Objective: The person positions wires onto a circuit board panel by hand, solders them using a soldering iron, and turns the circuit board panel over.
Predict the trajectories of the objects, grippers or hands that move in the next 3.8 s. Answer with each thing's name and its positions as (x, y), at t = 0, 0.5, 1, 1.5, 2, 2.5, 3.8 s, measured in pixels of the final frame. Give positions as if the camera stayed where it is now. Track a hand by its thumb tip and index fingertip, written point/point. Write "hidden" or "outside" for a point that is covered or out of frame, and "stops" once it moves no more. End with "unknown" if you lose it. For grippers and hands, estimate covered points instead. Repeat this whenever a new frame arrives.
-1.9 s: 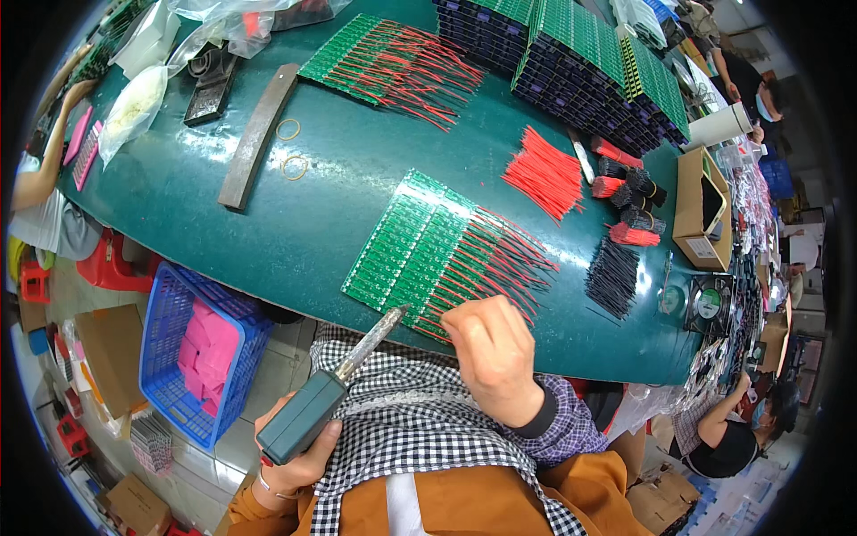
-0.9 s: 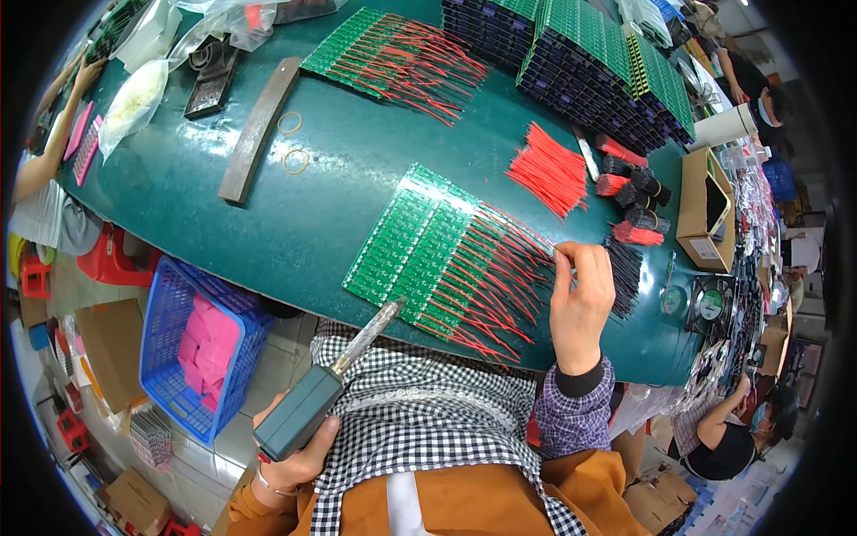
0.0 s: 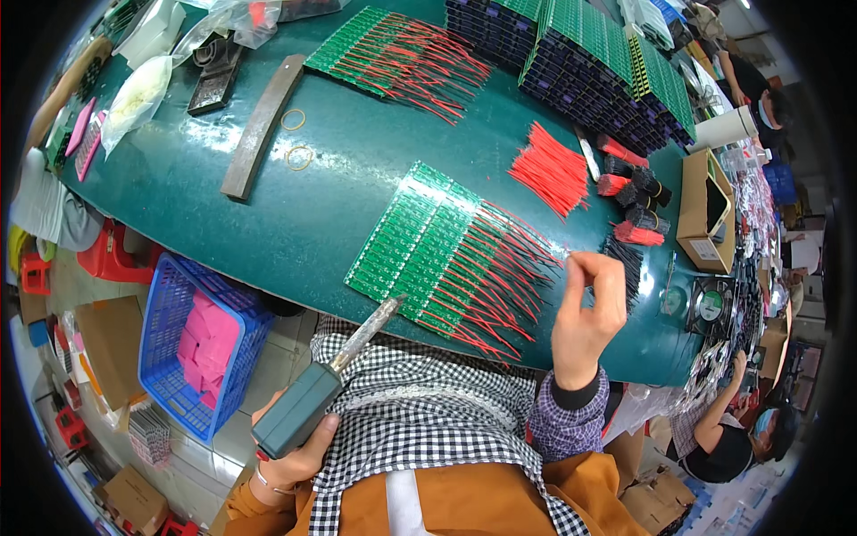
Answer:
soldering iron gun: (312, 390) (314, 391) (314, 391) (326, 393) stops
single black wire: hidden (556, 257) (537, 274) (435, 308) (434, 309) hidden (431, 316)
right hand: (569, 264)/(572, 261) (565, 262)/(568, 258) (541, 284)/(546, 277) (446, 315)/(446, 310) (446, 315)/(446, 309) unknown

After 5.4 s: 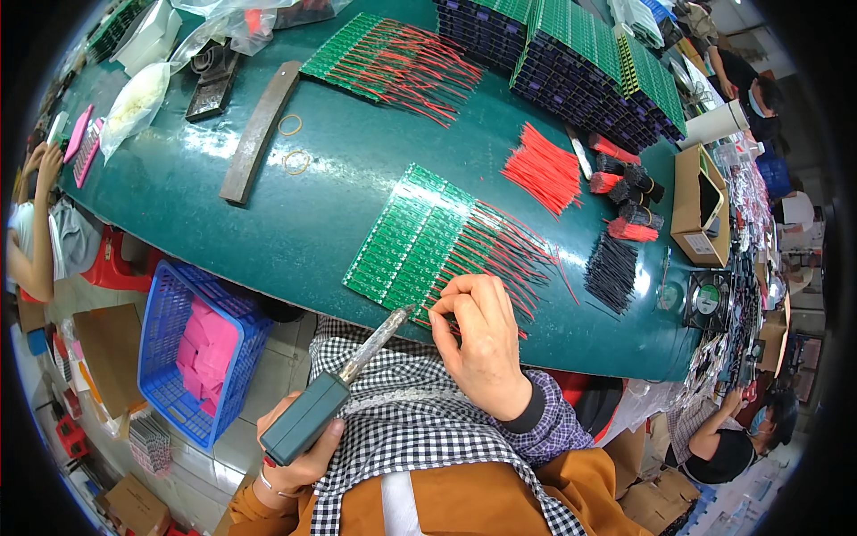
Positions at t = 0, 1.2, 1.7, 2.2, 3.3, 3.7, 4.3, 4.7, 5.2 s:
soldering iron gun: (320, 399) (322, 405) (328, 400) (318, 404) (289, 387) (293, 387) (292, 382) stops
single red wire: (564, 276) (564, 276) (564, 276) (564, 276) (557, 263) (557, 249) (554, 216) (529, 199) (529, 199)
left hand: (336, 430)/(325, 408) (336, 436)/(327, 415) (339, 430)/(328, 408) (333, 431)/(324, 411) (308, 414)/(293, 386) (316, 416)/(303, 389) (317, 415)/(307, 386) stops
right hand: (437, 317)/(442, 309) (433, 326)/(437, 318) (432, 324)/(438, 316) (432, 324)/(437, 315) (555, 268)/(566, 262) (570, 242)/(575, 236) (562, 231)/(566, 224) (617, 264)/(624, 253) (608, 281)/(612, 276)

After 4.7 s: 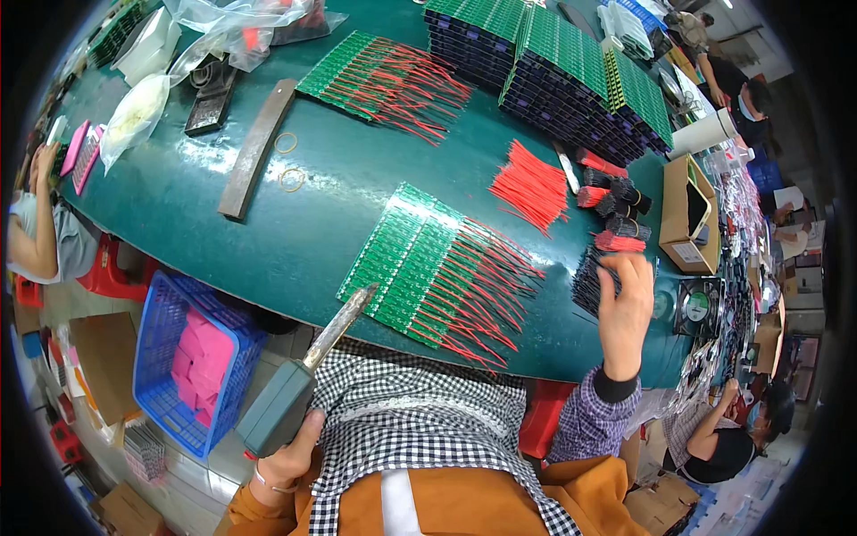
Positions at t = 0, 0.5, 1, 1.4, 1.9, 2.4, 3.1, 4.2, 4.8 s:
soldering iron gun: (289, 387) (289, 387) (291, 387) (291, 388) (300, 407) (314, 412) stops
single black wire: hidden (589, 288) (597, 282) (601, 280) (425, 331) stops
left hand: (308, 418)/(300, 392) (313, 419)/(303, 393) (316, 419)/(303, 393) (317, 420)/(302, 394) (324, 438)/(314, 423) (331, 448)/(320, 425) stops
right hand: (603, 274)/(609, 264) (595, 291)/(598, 286) (603, 288)/(605, 283) (609, 285)/(610, 281) (443, 343)/(435, 328) (436, 342)/(430, 330) stops

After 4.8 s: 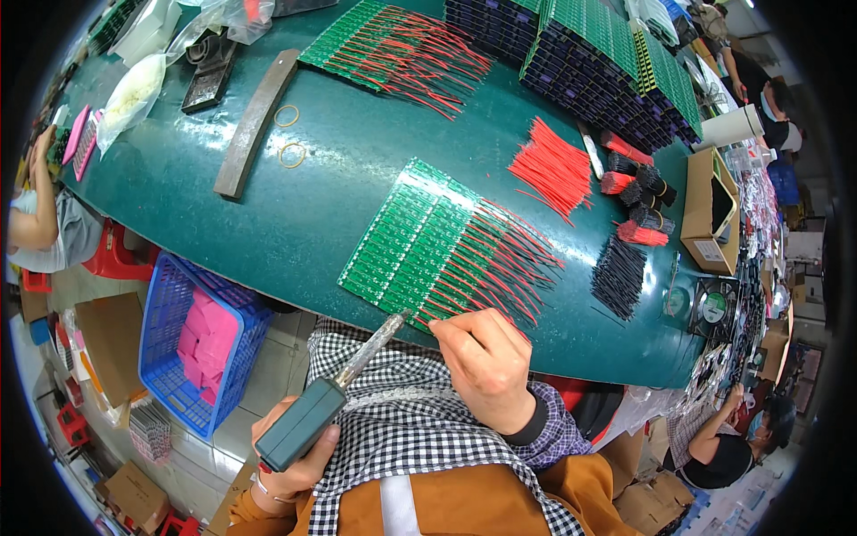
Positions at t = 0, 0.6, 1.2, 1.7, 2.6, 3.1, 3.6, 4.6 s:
soldering iron gun: (317, 405) (323, 404) (316, 408) (314, 408) (321, 407) (299, 404) (296, 393) (306, 416)
left hand: (331, 434)/(321, 414) (335, 436)/(324, 416) (331, 436)/(320, 415) (330, 438)/(318, 414) (333, 439)/(322, 419) (320, 434)/(311, 417) (319, 424)/(310, 400) (324, 448)/(313, 429)

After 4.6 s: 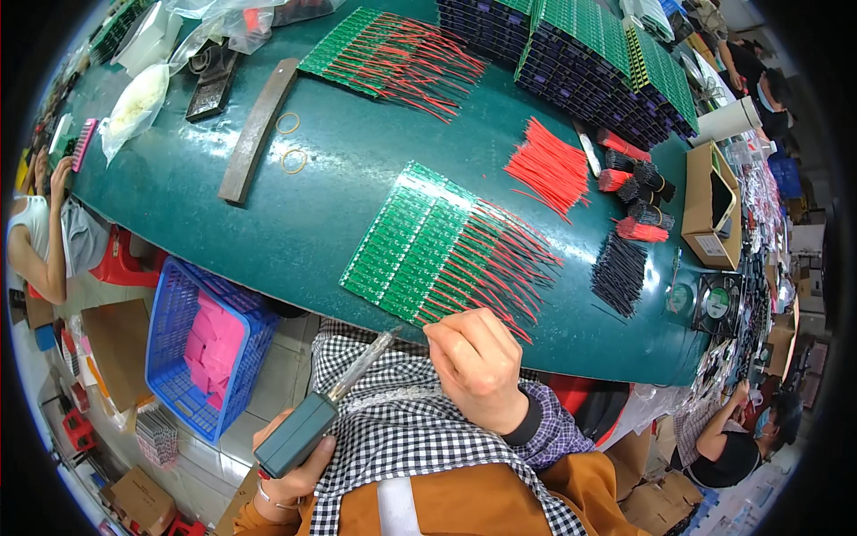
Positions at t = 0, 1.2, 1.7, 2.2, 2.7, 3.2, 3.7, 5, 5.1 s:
soldering iron gun: (311, 417) (314, 412) (319, 410) (308, 407) (209, 295) (146, 183) (293, 273) (285, 248) (286, 248)
green circuit board panel with wires: (412, 248) (412, 248) (412, 248) (412, 248) (412, 248) (412, 248) (420, 250) (436, 270) (436, 270)
left hand: (328, 449)/(317, 429) (332, 443)/(321, 424) (334, 442)/(324, 422) (329, 436)/(318, 418) (243, 332)/(220, 306) (182, 195)/(177, 186) (325, 317)/(296, 268) (326, 293)/(304, 247) (325, 293)/(303, 247)

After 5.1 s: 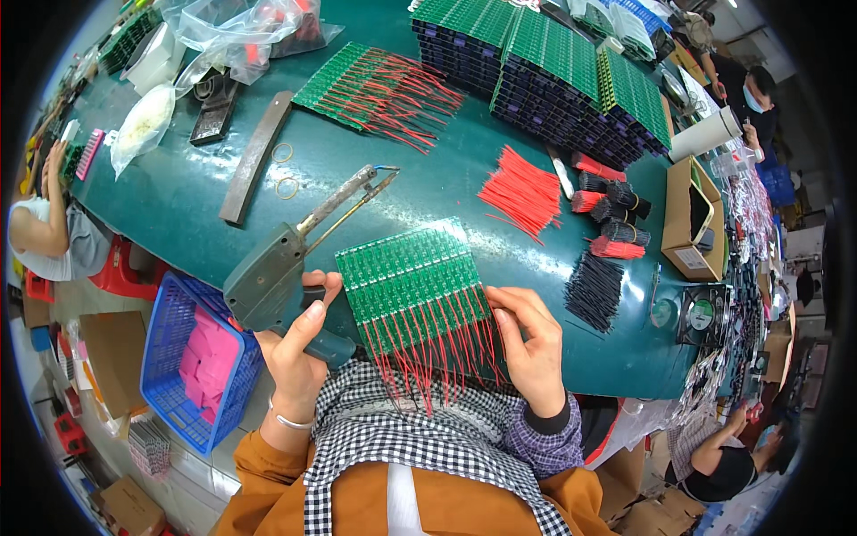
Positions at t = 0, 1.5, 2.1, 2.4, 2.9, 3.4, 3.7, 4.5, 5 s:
soldering iron gun: (279, 265) (264, 256) (274, 260) (287, 278) (293, 277) (308, 287) (326, 323) (277, 291) (274, 291)
green circuit board panel with wires: (412, 288) (393, 288) (409, 286) (419, 281) (423, 282) (429, 277) (435, 289) (430, 282) (428, 283)
left hand: (313, 307)/(294, 266) (293, 298)/(280, 263) (307, 305)/(290, 267) (323, 326)/(296, 272) (332, 327)/(305, 273) (348, 335)/(326, 286) (366, 365)/(350, 319) (313, 324)/(291, 290) (309, 323)/(285, 290)
right hand: (499, 312)/(490, 291) (597, 322)/(604, 319) (475, 301)/(480, 271) (472, 307)/(488, 265) (471, 312)/(492, 267) (488, 289)/(496, 252) (490, 277)/(490, 251) (404, 349)/(384, 313) (392, 356)/(391, 288)

